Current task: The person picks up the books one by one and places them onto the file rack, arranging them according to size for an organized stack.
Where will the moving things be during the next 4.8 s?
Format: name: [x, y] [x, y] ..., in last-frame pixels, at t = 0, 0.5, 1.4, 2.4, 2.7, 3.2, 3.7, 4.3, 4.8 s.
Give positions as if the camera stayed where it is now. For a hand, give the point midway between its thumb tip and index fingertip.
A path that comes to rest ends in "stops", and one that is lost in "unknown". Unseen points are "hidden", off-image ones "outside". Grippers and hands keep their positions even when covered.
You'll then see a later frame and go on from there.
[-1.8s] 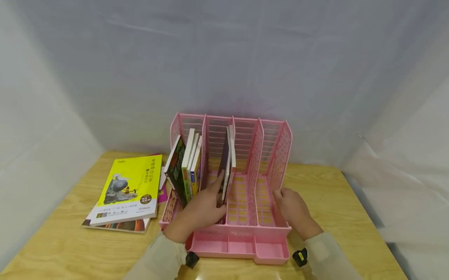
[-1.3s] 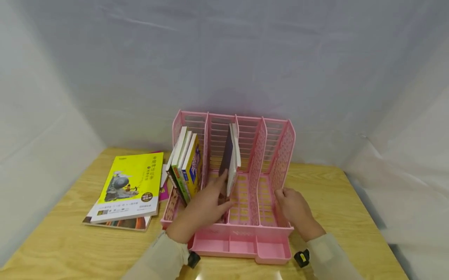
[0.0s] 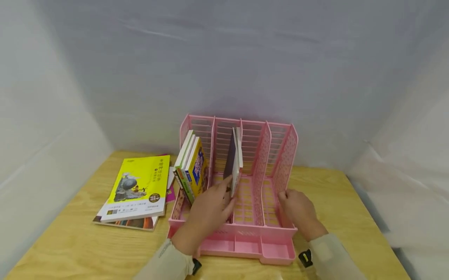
yellow book with white bottom band: [138, 187] [138, 187] [138, 187] [140, 187] [139, 186] [140, 187] [140, 187] [123, 205] [102, 198]
left hand: [228, 186] [153, 172] [122, 190] [122, 191] [123, 190] [122, 190] [122, 191] [101, 210] [74, 191]

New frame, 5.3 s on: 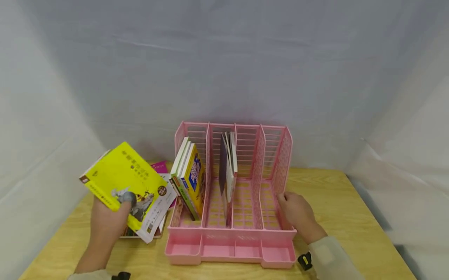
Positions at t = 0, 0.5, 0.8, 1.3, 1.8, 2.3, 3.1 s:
yellow book with white bottom band: [130, 189] [128, 186] [141, 185] [146, 185] [156, 184] [149, 185] [148, 186]
left hand: [120, 187] [118, 189] [133, 190] [144, 184] [154, 195] [145, 194] [144, 195]

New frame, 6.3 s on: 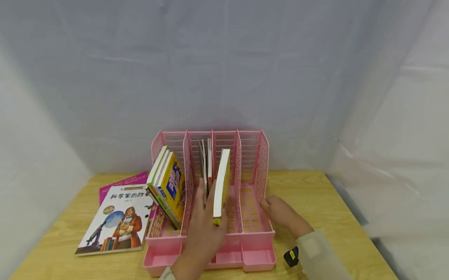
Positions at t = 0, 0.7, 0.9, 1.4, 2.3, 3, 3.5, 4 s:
yellow book with white bottom band: [222, 189] [219, 186] [219, 186] [219, 186] [217, 178] [219, 175] stops
left hand: [216, 194] [208, 184] [209, 185] [212, 194] [213, 184] [208, 174] [123, 182] [96, 221]

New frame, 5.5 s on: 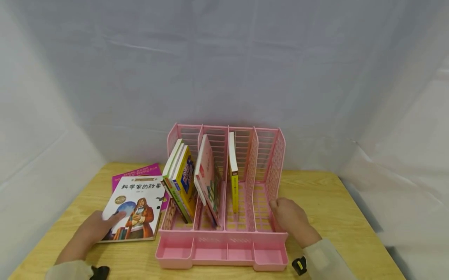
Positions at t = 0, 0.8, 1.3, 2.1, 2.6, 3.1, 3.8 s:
white book with scientist picture: [133, 208] [133, 210] [111, 204] [101, 162] [132, 171] [123, 184] [122, 184]
left hand: [118, 212] [116, 212] [92, 204] [98, 180] [118, 186] [126, 191] [131, 194]

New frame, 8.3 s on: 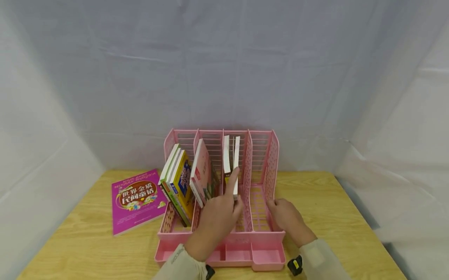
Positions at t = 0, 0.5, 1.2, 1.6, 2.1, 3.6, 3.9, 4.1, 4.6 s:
magenta book: [138, 200] [138, 200] [138, 200] [138, 200] [138, 200] [135, 221] [134, 220] [132, 205] [139, 180]
left hand: [232, 181] [229, 176] [211, 179] [129, 181] [109, 209] [111, 233] [110, 219] [108, 208] [123, 196]

